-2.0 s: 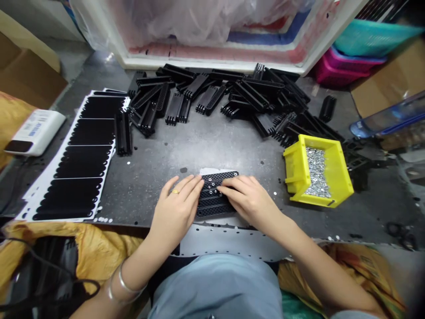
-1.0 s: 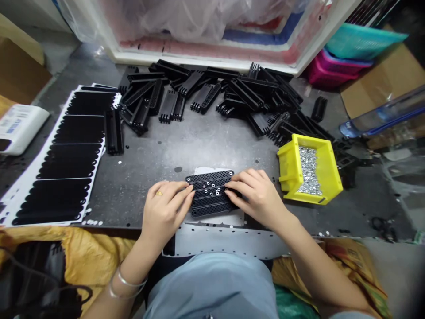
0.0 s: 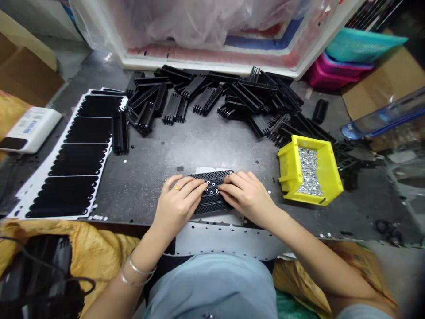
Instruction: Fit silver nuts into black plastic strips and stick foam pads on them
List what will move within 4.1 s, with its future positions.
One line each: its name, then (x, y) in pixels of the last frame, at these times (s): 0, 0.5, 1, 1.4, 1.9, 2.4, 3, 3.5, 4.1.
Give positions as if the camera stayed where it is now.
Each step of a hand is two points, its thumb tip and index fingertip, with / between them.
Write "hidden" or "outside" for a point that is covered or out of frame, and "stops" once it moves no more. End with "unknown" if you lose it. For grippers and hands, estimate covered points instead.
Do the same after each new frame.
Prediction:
left hand: (199, 192)/(208, 186) (196, 187)/(204, 185) (192, 196)/(197, 195) (201, 212)/(198, 196) (199, 193)/(203, 191) (193, 204)/(197, 204) (197, 212)/(198, 205) (209, 193)/(212, 193) (196, 212)/(199, 213)
right hand: (224, 188)/(222, 187) (240, 198)/(234, 191) (226, 193)/(223, 194) (244, 200)/(240, 196) (239, 206)/(238, 198) (239, 206)/(239, 199) (241, 202)/(240, 199) (230, 198)/(228, 199) (245, 202)/(241, 202)

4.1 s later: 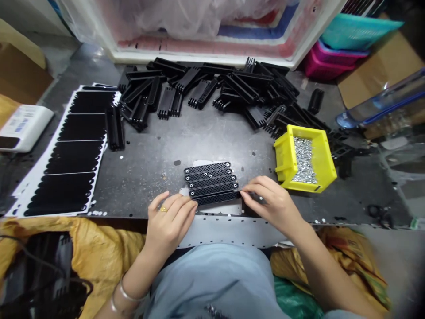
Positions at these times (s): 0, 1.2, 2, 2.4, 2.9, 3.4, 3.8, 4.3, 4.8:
white perforated backing sheet: (226, 231) (226, 231) (245, 245) (215, 241) stops
sheet of black foam pads: (76, 149) (76, 149) (76, 149) (76, 149) (76, 149) (76, 149) (76, 149) (75, 155) (61, 143)
black foam pad: hidden hidden hidden (199, 205) (194, 205) (209, 200) (207, 206) stops
left hand: (193, 204)/(197, 204) (291, 237)/(278, 193) (174, 219)/(177, 229) (172, 210)/(172, 206) (188, 201)/(190, 205) (189, 201)/(188, 206) (96, 185)/(91, 182) (83, 196)/(90, 192) (54, 191)/(64, 191)

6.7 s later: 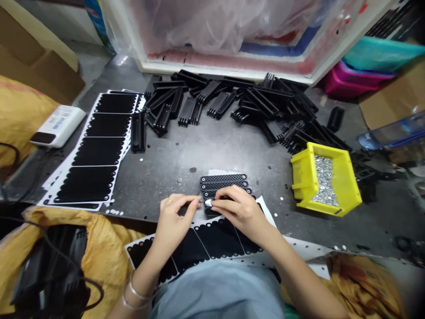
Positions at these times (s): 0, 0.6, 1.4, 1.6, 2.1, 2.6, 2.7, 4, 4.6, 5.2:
black foam pad: (211, 203) (225, 202) stops
black foam pad: hidden hidden hidden (276, 227) (213, 192) (211, 194) (211, 195) (226, 192) stops
left hand: (196, 200)/(200, 202) (204, 201)/(202, 206) (267, 224)/(268, 228) (257, 215)/(259, 223) (201, 194)/(202, 195) (198, 194)/(201, 197) (199, 194)/(201, 196) (245, 239)/(252, 235) (241, 240)/(250, 238) (240, 239)/(249, 237)
right hand: (214, 208)/(209, 206) (241, 202)/(235, 200) (274, 225)/(268, 216) (291, 247)/(286, 244) (226, 196)/(214, 185) (221, 197)/(210, 189) (219, 198)/(210, 194) (258, 238)/(252, 223) (254, 238)/(252, 224) (284, 263)/(284, 260)

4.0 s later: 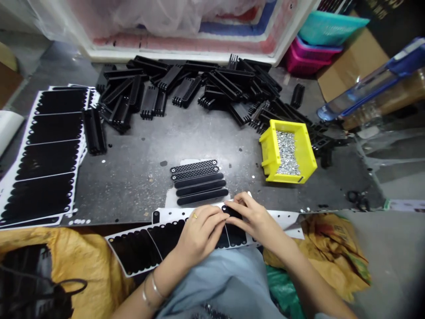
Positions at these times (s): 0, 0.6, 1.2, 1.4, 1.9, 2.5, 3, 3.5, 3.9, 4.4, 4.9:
black foam pad: hidden hidden (243, 236) (244, 205) (181, 179) (193, 175) (197, 174) stops
black foam pad: hidden hidden hidden hidden hidden hidden hidden hidden hidden (220, 233) (258, 204)
left hand: (219, 221)/(224, 217) (218, 223)/(226, 219) (217, 222)/(225, 219) (217, 227)/(225, 225) (168, 179)/(174, 181) (172, 179)/(172, 185) (203, 222)/(207, 219) (209, 226)/(217, 223) (210, 226)/(216, 218) (214, 230)/(216, 235) (219, 225)/(223, 217)
right hand: (233, 218)/(226, 206) (230, 219)/(227, 206) (253, 235)/(254, 232) (240, 207)/(238, 198) (180, 182)/(175, 183) (212, 169)/(210, 171) (223, 219)/(215, 208) (229, 228)/(223, 223) (231, 222)/(226, 218) (228, 239)/(221, 228) (251, 209)/(248, 202)

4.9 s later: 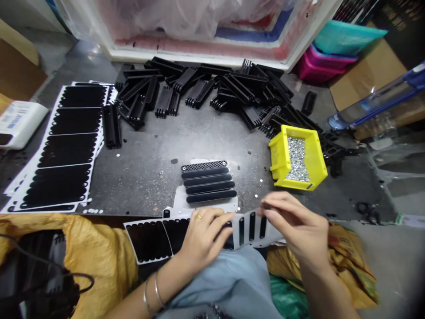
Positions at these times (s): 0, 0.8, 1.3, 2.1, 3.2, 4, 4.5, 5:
set of black lattice plastic strips: (209, 182) (209, 182) (209, 182) (233, 189) (209, 180) stops
white perforated backing sheet: (185, 213) hidden hidden hidden (250, 213) (304, 291) hidden hidden
sheet of black foam pads: (189, 234) (201, 231) stops
black foam pad: (211, 197) (211, 197) (211, 197) (237, 208) hidden hidden hidden hidden
black foam pad: (211, 187) (211, 187) (211, 187) (235, 196) hidden hidden hidden hidden
black foam pad: (209, 180) (209, 180) (209, 180) (233, 186) hidden hidden hidden hidden
black foam pad: (206, 173) (206, 173) (206, 173) (230, 176) hidden hidden hidden hidden
black foam pad: (267, 206) (186, 170) (200, 167) (228, 167) hidden hidden hidden hidden
black foam pad: (167, 214) hidden hidden hidden (218, 209) hidden hidden (240, 213)
left hand: (226, 225)/(231, 217) (179, 168)/(183, 171) (181, 168)/(182, 171) (235, 213)/(220, 159) (223, 217)/(220, 197) (276, 282)/(290, 298) (267, 295)/(263, 265) (207, 257)/(223, 212)
right hand: (259, 211)/(257, 203) (187, 172)/(183, 175) (219, 162)/(217, 164) (243, 222)/(257, 159) (261, 211)/(256, 208) (283, 269)/(290, 281) unknown

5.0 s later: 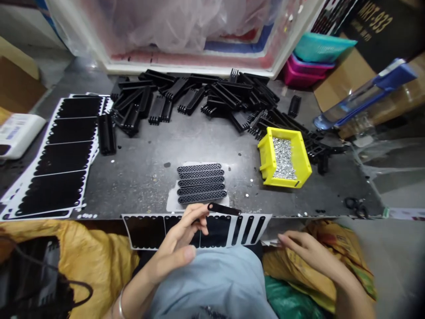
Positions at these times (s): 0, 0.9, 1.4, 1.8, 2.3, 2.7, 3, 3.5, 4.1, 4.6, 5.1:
sheet of black foam pads: (199, 231) (199, 231) (199, 231) (195, 232) (180, 230) (172, 237) (177, 230) (177, 230) (176, 233) (177, 234) (177, 230)
black foam pad: (224, 209) (184, 201) (198, 198) stops
black foam pad: hidden hidden hidden (254, 228) (230, 210) (213, 198) (187, 194) (202, 193) stops
black foam pad: hidden hidden hidden hidden hidden hidden hidden (232, 219) (232, 219) (238, 219) (186, 185)
left hand: (193, 252)/(211, 210) (177, 201)/(179, 204) (179, 200)/(178, 207) (178, 214)/(176, 207) (224, 207)/(233, 210) (209, 206)/(211, 203) (173, 191)/(178, 194) (179, 192)/(179, 199) (210, 220)/(215, 216) (216, 223)/(225, 222) (172, 189)/(176, 186)

